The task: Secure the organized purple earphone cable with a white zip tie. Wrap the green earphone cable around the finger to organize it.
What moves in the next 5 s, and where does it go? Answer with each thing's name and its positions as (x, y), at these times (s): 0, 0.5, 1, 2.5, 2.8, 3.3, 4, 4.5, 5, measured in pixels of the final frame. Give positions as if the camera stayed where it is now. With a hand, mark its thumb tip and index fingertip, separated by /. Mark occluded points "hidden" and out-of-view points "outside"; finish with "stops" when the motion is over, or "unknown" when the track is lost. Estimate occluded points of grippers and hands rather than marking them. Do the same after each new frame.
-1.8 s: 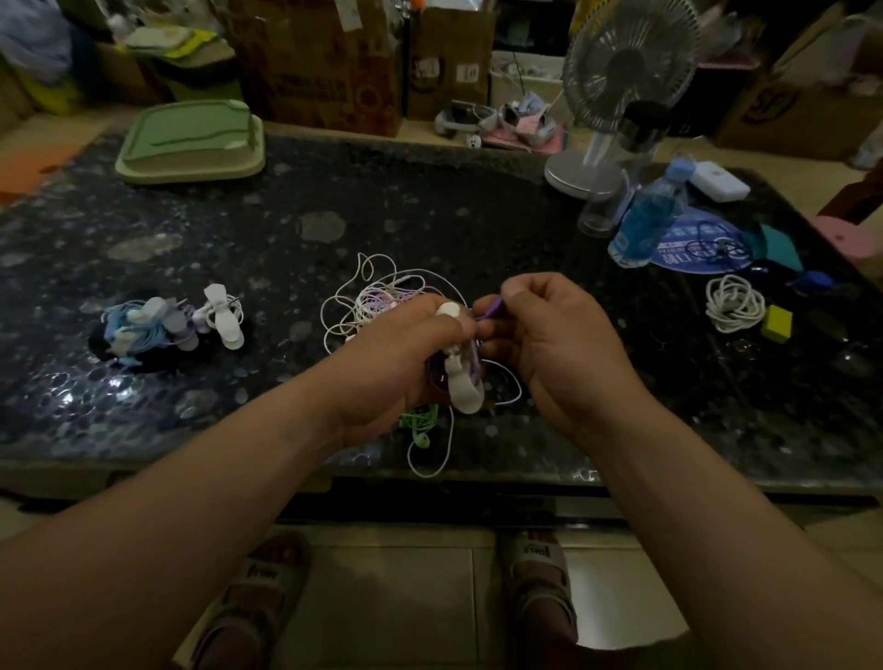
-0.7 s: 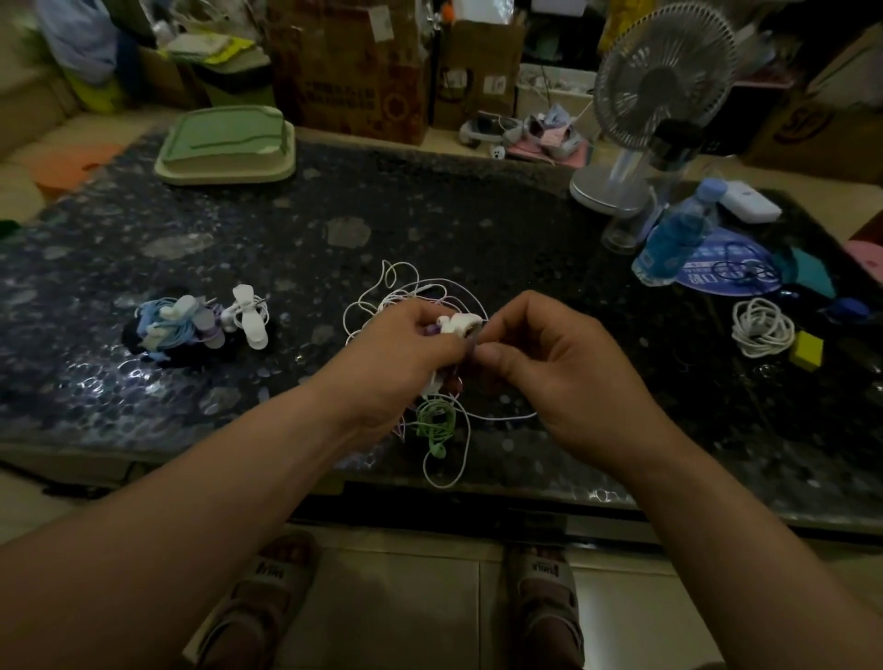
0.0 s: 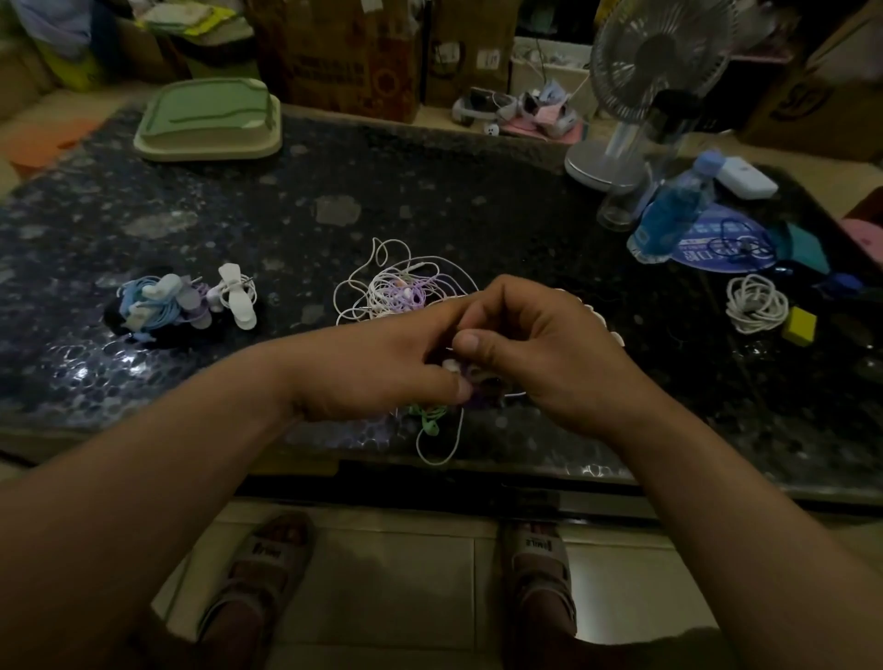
purple earphone bundle with white tie: (472, 381) (477, 377) (484, 320) (357, 314) (244, 299) (194, 274) (209, 275) stops
green earphone cable: (432, 419) (432, 419) (432, 419) (432, 419) (432, 419) (432, 419) (432, 419) (429, 383) (429, 290)
left hand: (466, 390)/(502, 347) (470, 384)/(499, 249) (472, 310)/(491, 310) (333, 298)/(351, 301) (201, 303)/(235, 293) (87, 281)/(107, 276) (360, 322)/(361, 323) (379, 371)/(385, 367) (478, 317)/(477, 287)
right hand: (464, 343)/(468, 339) (466, 332)/(478, 332) (501, 279)/(513, 287) (349, 316)/(370, 313) (225, 310)/(247, 307) (184, 277)/(217, 267) (472, 303)/(456, 302) (448, 381)/(460, 381) (454, 293)/(453, 299)

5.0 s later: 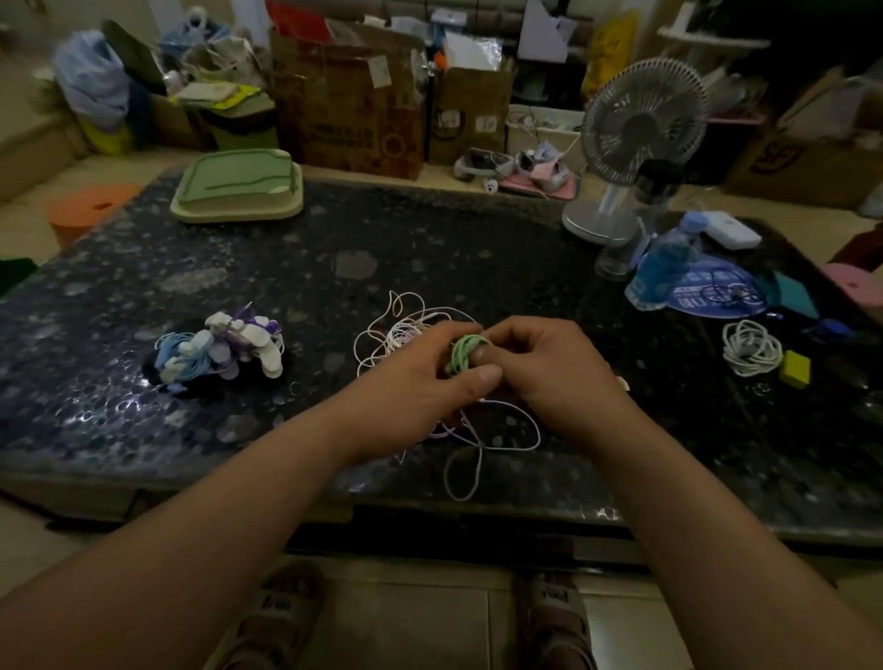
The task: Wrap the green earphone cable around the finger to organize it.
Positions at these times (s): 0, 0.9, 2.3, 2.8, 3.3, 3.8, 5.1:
green earphone cable: (466, 355) (355, 279) (451, 360) (441, 352) (420, 344) (447, 358) (464, 405)
left hand: (494, 368)/(491, 340) (368, 291)/(364, 285) (441, 360)/(474, 352) (433, 351)/(452, 349) (406, 334)/(440, 329) (444, 357)/(434, 366) (462, 396)/(463, 405)
right hand: (472, 347)/(470, 352) (516, 368)/(505, 422) (471, 354)/(471, 378) (521, 344)/(544, 354) (480, 405)/(460, 405) (504, 332)/(494, 368) (587, 302)/(569, 295)

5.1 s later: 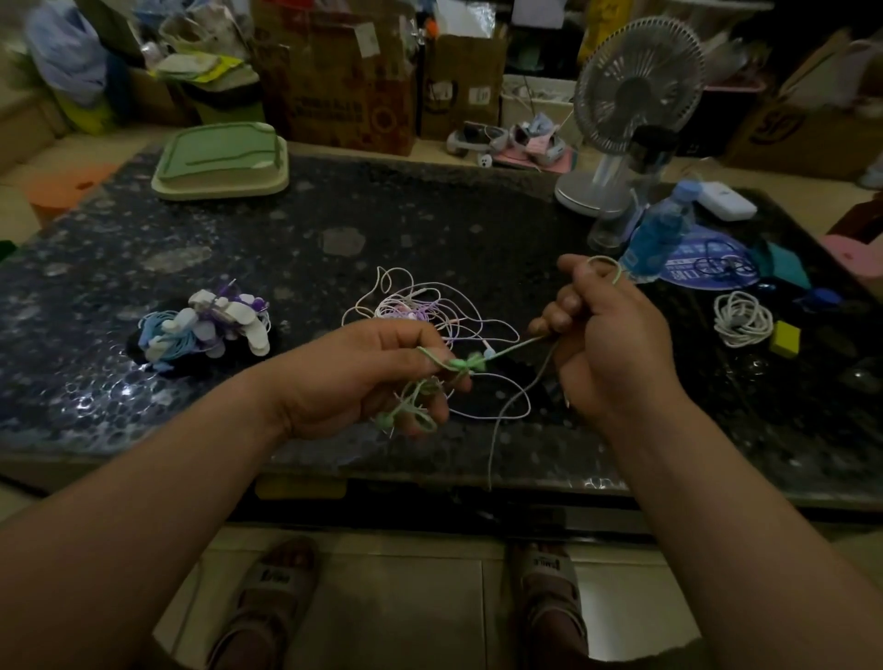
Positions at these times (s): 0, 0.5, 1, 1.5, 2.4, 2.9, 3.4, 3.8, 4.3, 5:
green earphone cable: (448, 376) (448, 363) (455, 367) (435, 359) (455, 316) (442, 384) (465, 343) (410, 391) (403, 383) (439, 361)
left hand: (446, 366)/(447, 375) (423, 314)/(417, 320) (410, 299)/(411, 314) (421, 300)/(399, 313) (402, 274)/(420, 285) (440, 308)/(458, 339) (428, 367)/(463, 370) (440, 345)/(445, 354) (439, 344)/(455, 355) (450, 335)/(470, 305)
right hand: (574, 270)/(555, 263) (458, 349)/(458, 377) (479, 317)/(475, 406) (465, 321)/(448, 362) (478, 304)/(447, 361) (442, 308)/(437, 323) (534, 270)/(521, 302) (443, 338)/(454, 379) (453, 286)/(435, 306) (471, 307)/(471, 341)

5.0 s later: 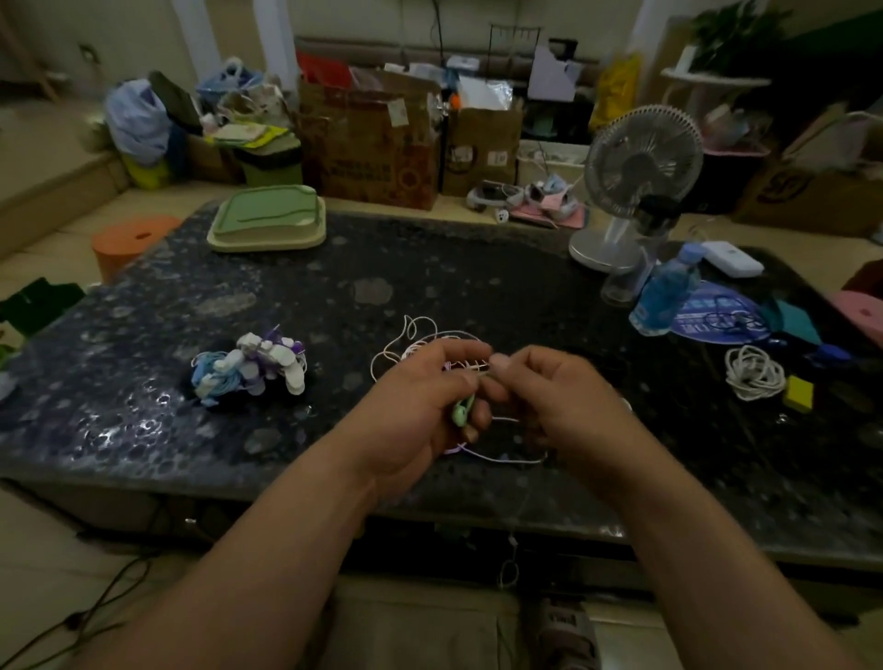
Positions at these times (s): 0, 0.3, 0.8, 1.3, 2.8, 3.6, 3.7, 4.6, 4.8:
green earphone cable: (465, 406) (476, 414) (488, 408) (508, 415) (486, 451) (474, 427) (487, 441) (463, 370) (476, 402)
left hand: (475, 383)/(493, 356) (490, 392)/(507, 401) (496, 406)/(523, 395) (507, 422)/(538, 400) (465, 470)/(507, 456) (466, 445)/(504, 422) (474, 464)/(515, 442) (455, 381)/(477, 343) (470, 422)/(502, 402)
right hand: (494, 358)/(494, 389) (511, 368)/(504, 380) (519, 360)/(508, 364) (520, 359)/(515, 356) (490, 421)/(490, 409) (490, 408)/(489, 404) (495, 405)/(486, 397) (471, 416)/(457, 427) (488, 408)/(492, 425)

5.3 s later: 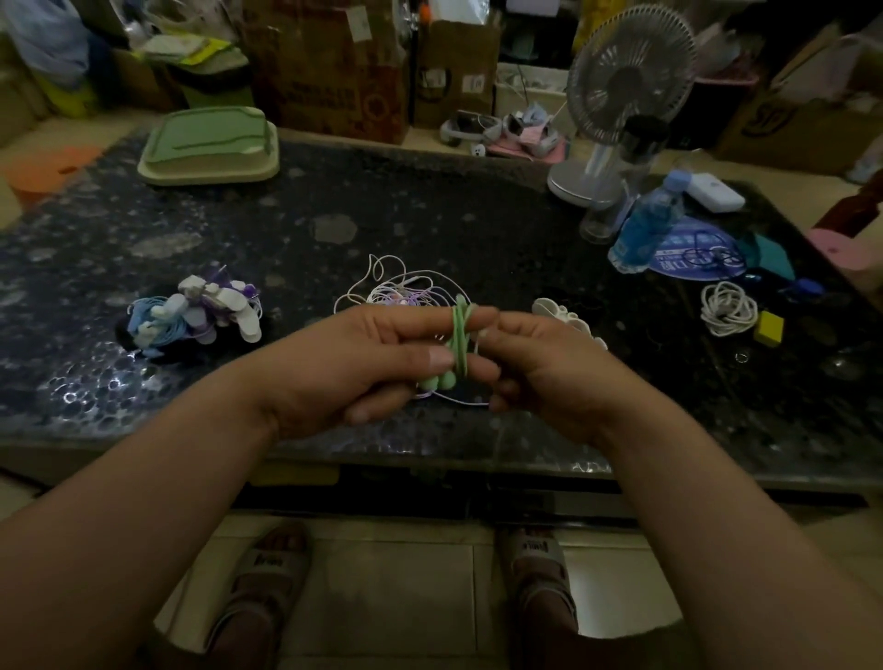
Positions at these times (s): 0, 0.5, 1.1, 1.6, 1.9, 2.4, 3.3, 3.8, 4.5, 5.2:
green earphone cable: (457, 344) (439, 353) (419, 291) (425, 304) (445, 328) (468, 390) (450, 391) (433, 317) (457, 329) (460, 384)
left hand: (445, 361)/(492, 322) (431, 372)/(463, 360) (413, 305)/(440, 265) (424, 323)/(437, 278) (434, 345)/(464, 309) (454, 405)/(490, 391) (434, 407)/(461, 409) (421, 338)/(455, 287) (449, 355)/(495, 301) (447, 403)/(462, 419)
right hand: (469, 331)/(460, 356) (459, 352)/(461, 356) (431, 362)/(409, 375) (420, 380)/(426, 403) (447, 357)/(444, 377) (470, 352)/(476, 351) (457, 362)/(472, 368) (448, 358)/(441, 382) (474, 332)/(467, 354) (470, 346)/(487, 351)

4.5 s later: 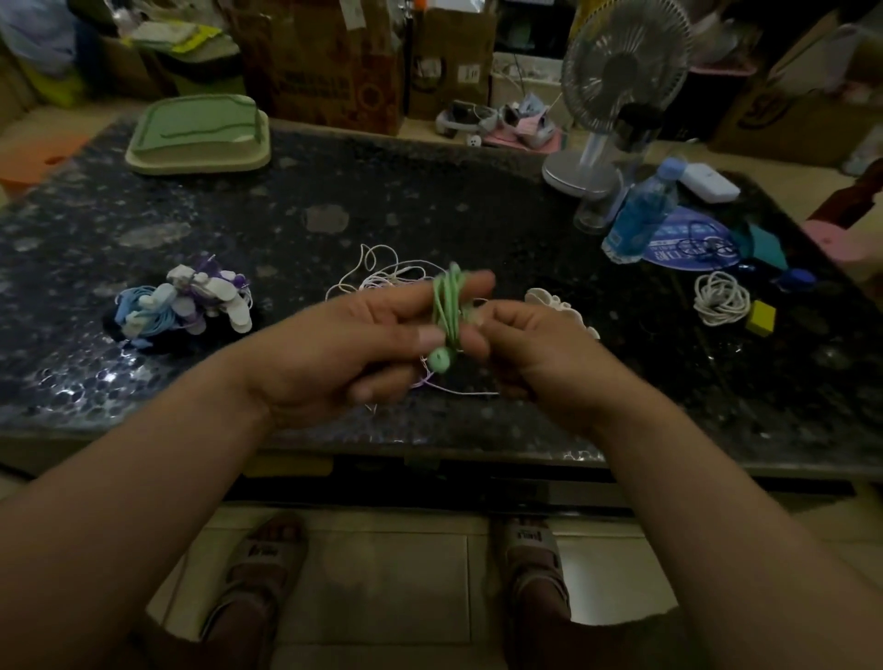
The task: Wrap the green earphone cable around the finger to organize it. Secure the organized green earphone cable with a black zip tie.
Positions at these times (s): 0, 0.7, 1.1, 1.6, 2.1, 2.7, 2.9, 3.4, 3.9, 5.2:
green earphone cable: (447, 316) (450, 373) (453, 345) (438, 356) (449, 345) (449, 329) (449, 324) (450, 312) (448, 316) (456, 307)
left hand: (438, 343)/(485, 289) (437, 391)/(452, 407) (440, 364)/(475, 372) (450, 311)/(455, 342) (452, 308)/(462, 340) (451, 319)/(487, 324) (447, 307)/(481, 321) (438, 271)/(438, 312) (434, 277)/(438, 313) (445, 271)/(446, 310)
right hand: (464, 320)/(458, 343) (460, 334)/(477, 339) (469, 302)/(463, 342) (467, 285)/(467, 334) (480, 274)/(462, 339) (469, 281)/(457, 348) (466, 282)/(458, 350) (558, 304)/(548, 316) (516, 336)/(523, 340) (476, 292)/(468, 314)

